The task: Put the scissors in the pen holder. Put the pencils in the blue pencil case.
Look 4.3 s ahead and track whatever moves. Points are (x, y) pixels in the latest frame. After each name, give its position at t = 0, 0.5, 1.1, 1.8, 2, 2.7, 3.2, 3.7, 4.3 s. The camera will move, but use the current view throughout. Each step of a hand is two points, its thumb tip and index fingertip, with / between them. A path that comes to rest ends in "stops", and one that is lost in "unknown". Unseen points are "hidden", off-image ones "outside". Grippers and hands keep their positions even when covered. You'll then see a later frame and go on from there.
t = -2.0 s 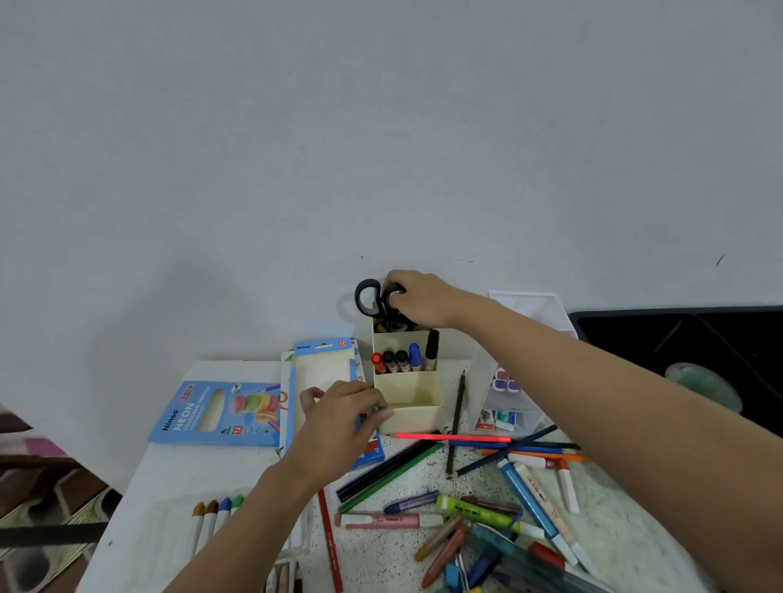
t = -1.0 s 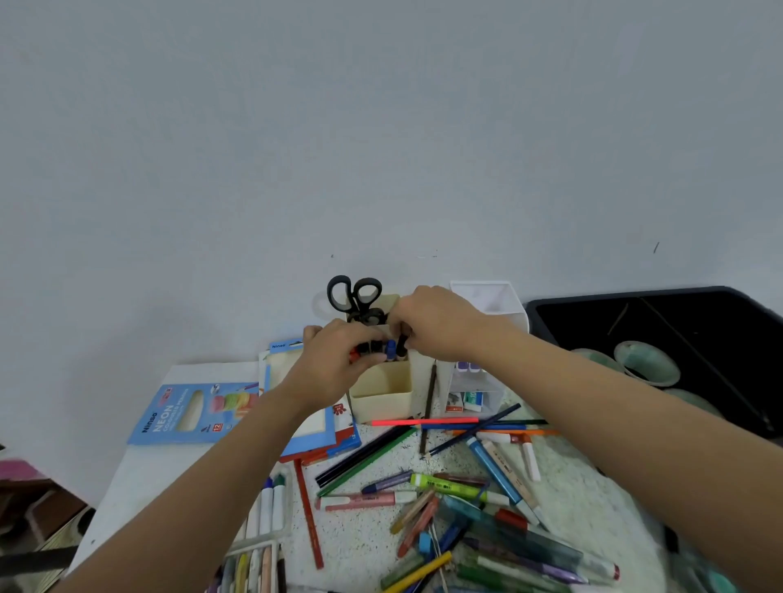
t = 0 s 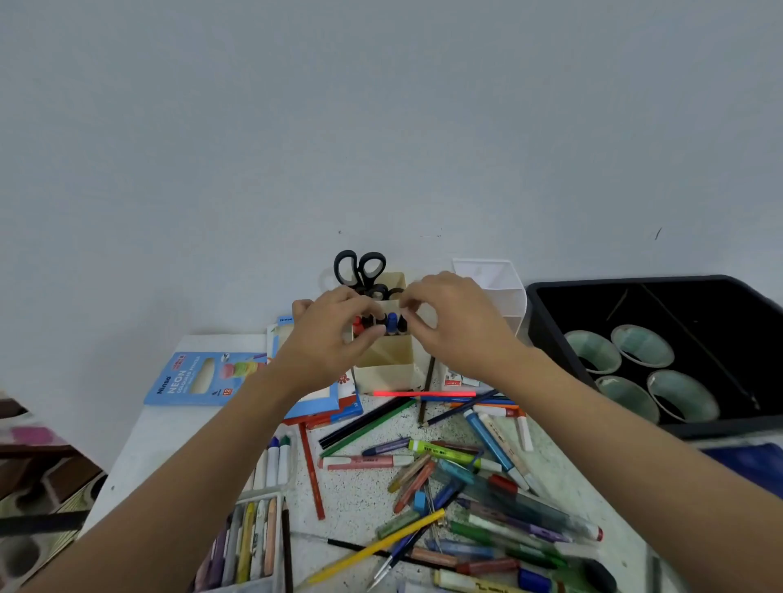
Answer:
blue pencil case: (303, 367) (303, 367) (303, 367) (304, 364) (302, 363) (273, 412) (312, 492) (322, 554) (313, 536)
red pencil: (312, 470) (312, 470) (312, 470) (312, 470) (312, 470) (313, 473) (308, 467) (302, 460) (338, 510)
yellow pencil: (373, 549) (373, 549) (373, 549) (373, 549) (373, 549) (398, 543) (455, 516) (473, 523) (466, 515)
brown pencil: (288, 550) (288, 550) (288, 550) (288, 550) (288, 550) (288, 550) (369, 558) (374, 514) (375, 553)
pink marker: (367, 461) (367, 461) (367, 461) (367, 461) (367, 461) (367, 461) (385, 442) (378, 435) (378, 435)
thin black paintbrush: (373, 551) (373, 551) (373, 551) (373, 551) (373, 551) hidden hidden hidden (396, 531)
left hand: (383, 322)/(384, 317) (385, 489)/(388, 484) (289, 528)/(299, 511) (290, 415)/(288, 406) (272, 413)/(266, 407) (263, 499)/(252, 505) outside outside (325, 568)/(320, 499)
right hand: (407, 310)/(402, 312) (453, 477)/(449, 479) (366, 541)/(363, 520) (317, 420)/(316, 396) (311, 477)/(309, 448) (286, 575)/(286, 525) (341, 521)/(327, 469) (367, 479)/(357, 461) outside/(373, 543)

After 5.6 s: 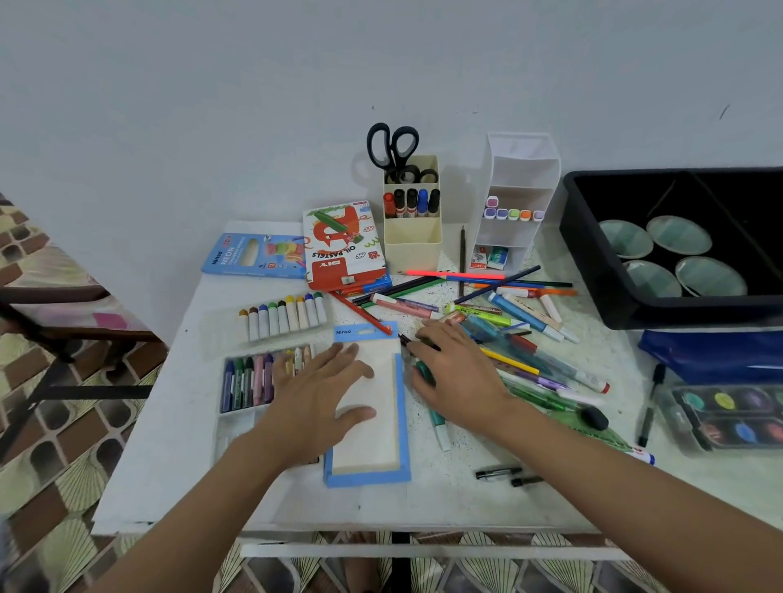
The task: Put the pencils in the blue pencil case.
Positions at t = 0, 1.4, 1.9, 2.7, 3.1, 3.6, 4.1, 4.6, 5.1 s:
blue pencil case: (367, 406) (386, 424) (392, 422) (372, 411) stops
red pencil: (361, 313) (344, 294) (395, 324) (390, 398) (401, 412) (406, 407) stops
yellow pencil: (492, 355) (492, 355) (492, 355) (492, 355) (492, 355) (465, 339) (452, 317) (456, 305) (416, 390)
brown pencil: hidden (403, 342) (403, 342) (403, 342) (403, 342) (416, 353) (399, 331) (336, 254) (382, 402)
left hand: (375, 401)/(371, 372) (320, 340)/(315, 328) (352, 361)/(360, 358) (358, 325)/(365, 318) (358, 330)/(364, 322) (369, 310)/(378, 299) (369, 293)/(374, 288) (348, 231)/(341, 224) (378, 344)/(376, 343)
right hand: (414, 365)/(414, 351) (390, 310)/(380, 304) (410, 359)/(404, 345) (388, 420)/(386, 371) (395, 396)/(403, 399) (444, 332)/(443, 325) (432, 314)/(431, 311) (452, 272)/(448, 269) (412, 341)/(411, 327)

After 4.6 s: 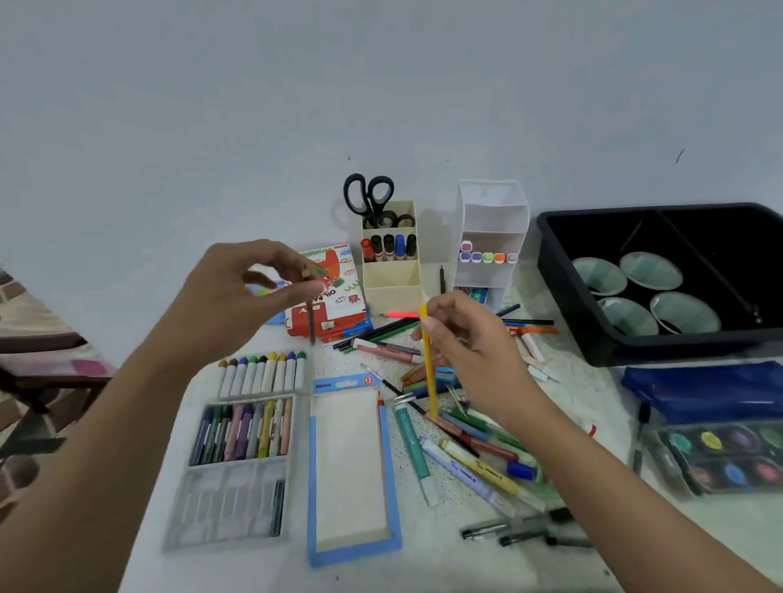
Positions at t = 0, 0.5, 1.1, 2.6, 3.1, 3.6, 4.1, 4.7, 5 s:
yellow pencil: (428, 358) (392, 446) (376, 467) (387, 464) stops
brown pencil: (310, 306) (362, 455) (365, 466) (383, 466) stops
green pencil: (386, 335) (386, 335) (386, 335) (386, 335) (386, 335) (381, 341) (384, 345) (378, 335) (381, 359)
black pencil: (380, 334) (380, 334) (380, 334) (380, 334) (380, 334) (362, 342) (340, 340) (356, 342) (359, 341)
pink marker: (387, 351) (387, 351) (387, 351) (387, 351) (384, 351) (395, 333) (400, 346) (405, 362) (405, 362)
left hand: (318, 286)/(311, 279) (355, 396)/(354, 394) (360, 400)/(353, 399) (377, 471)/(368, 416) (331, 351)/(332, 348) (341, 346)/(334, 341) (313, 336)/(306, 336) (336, 343)/(329, 324) (337, 346)/(330, 335)
right hand: (426, 320)/(421, 319) (390, 391)/(389, 376) (360, 416)/(362, 390) (387, 439)/(376, 427) (388, 345)/(382, 344) (398, 341)/(393, 330) (375, 342)/(371, 342) (371, 334)/(363, 331) (370, 366)/(360, 362)

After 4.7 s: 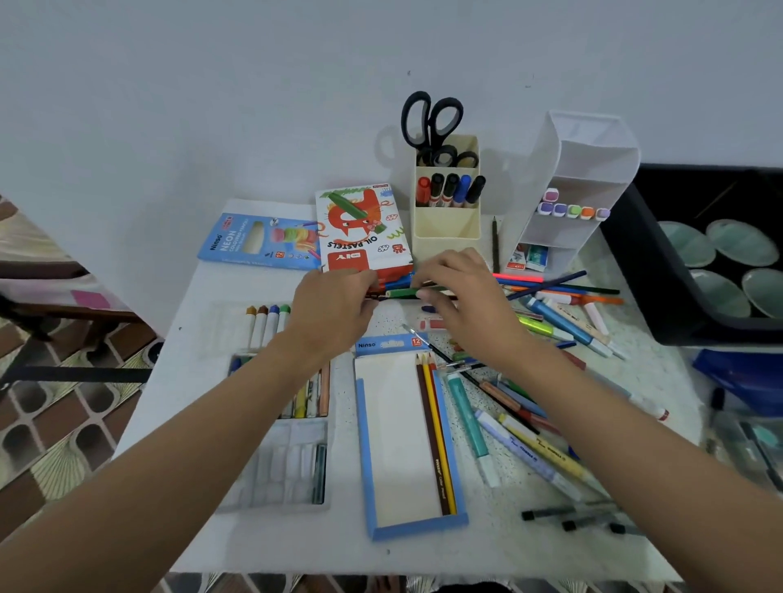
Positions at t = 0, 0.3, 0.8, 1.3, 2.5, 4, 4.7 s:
green pencil: (428, 292) (436, 321) (429, 369) (419, 399) (423, 431) stops
black pencil: (398, 297) (401, 297) (398, 293) (403, 428) (404, 432) stops
blue pencil: (535, 285) (535, 285) (535, 285) (535, 285) (535, 285) (529, 278) (519, 281)
left hand: (381, 297)/(372, 275) (380, 300)/(372, 287) (360, 313)/(358, 303) (427, 461)/(420, 426) (407, 384)/(403, 341) (404, 294)/(396, 288) (398, 269)/(399, 264)
right hand: (426, 290)/(416, 286) (430, 328)/(418, 322) (428, 397)/(416, 380) (426, 422)/(413, 411) (403, 432)/(403, 406) (492, 273)/(474, 271) (478, 275)/(461, 275)

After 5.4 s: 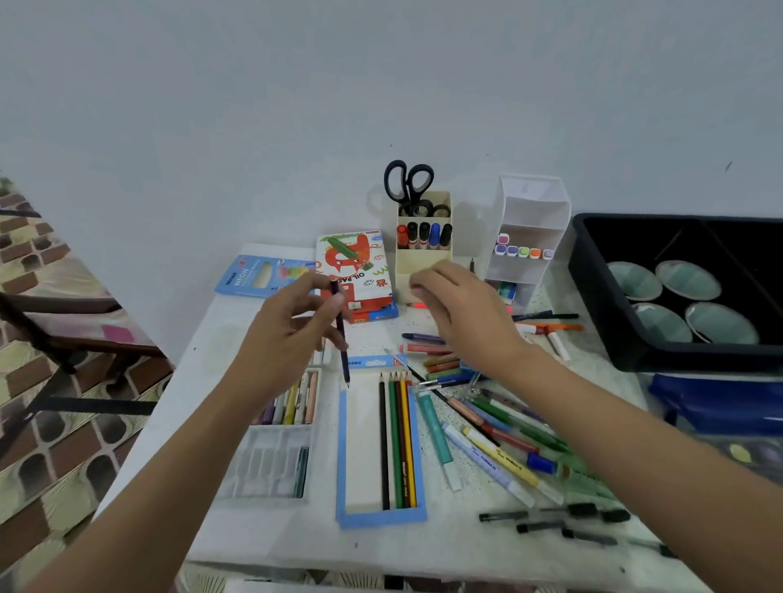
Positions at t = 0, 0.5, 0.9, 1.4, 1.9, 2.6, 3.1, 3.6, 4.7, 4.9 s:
black pencil: (383, 440) (383, 440) (383, 440) (372, 440) (368, 444) (366, 445) (363, 443) (378, 443) stops
dark purple pencil: (341, 334) (360, 430) (366, 445) (366, 442) (363, 445) (350, 435) (355, 438) (355, 443) (374, 444) (374, 444)
blue pencil: (459, 312) (395, 411) (383, 439) stops
left hand: (341, 295)/(345, 296) (360, 436)/(375, 434) (385, 476)/(380, 453) (377, 459)/(375, 426) (375, 444)/(376, 443) (359, 427)/(360, 421) (374, 437)/(364, 411) (349, 443)/(359, 426) (444, 308)/(453, 300) (449, 305)/(453, 300)
right hand: (423, 289)/(417, 283) (401, 332)/(395, 341) (375, 390)/(383, 352) (378, 418)/(378, 400) (380, 453)/(376, 413) (376, 459)/(377, 371) (373, 456)/(377, 366) (397, 421)/(391, 398) (491, 321)/(482, 324) (492, 324)/(481, 324)

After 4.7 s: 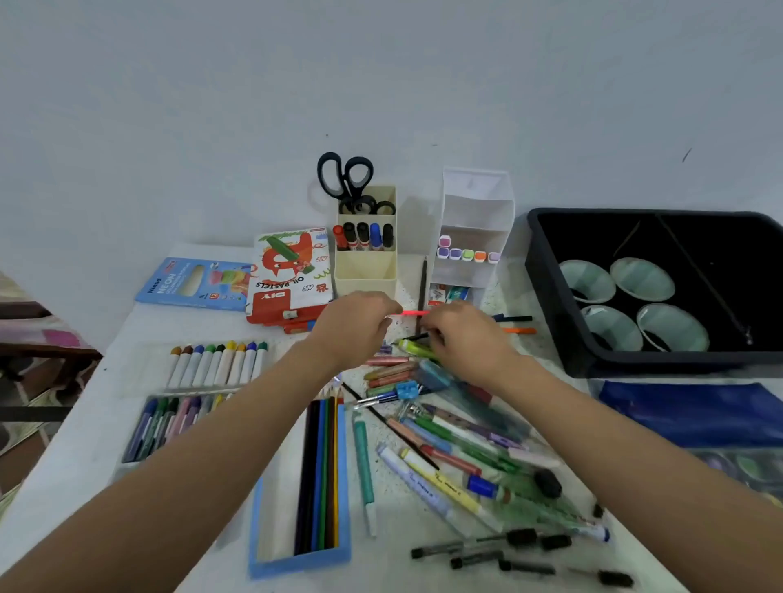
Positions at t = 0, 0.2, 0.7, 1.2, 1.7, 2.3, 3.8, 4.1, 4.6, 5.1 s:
navy pencil: (454, 328) (456, 325) (436, 318) (381, 337) (301, 432) (293, 461) (286, 473) stops
neon pink pencil: (414, 313) (414, 313) (392, 309) (259, 356) (207, 417) (275, 473) (267, 477) stops
left hand: (386, 316)/(398, 306) (393, 312)/(400, 305) (387, 302)/(389, 293) (255, 355)/(247, 345) (218, 396)/(197, 364) (293, 450)/(284, 400) (300, 440)/(302, 418) (339, 391)/(346, 385) (377, 356)/(378, 347) (368, 363)/(372, 358)
right hand: (436, 329)/(427, 333) (438, 332)/(428, 331) (440, 339)/(416, 316) (385, 306)/(378, 301) (315, 400)/(325, 361) (282, 445)/(297, 386) (318, 444)/(311, 435) (388, 390)/(377, 386) (408, 377)/(403, 377) (399, 366)/(399, 374)

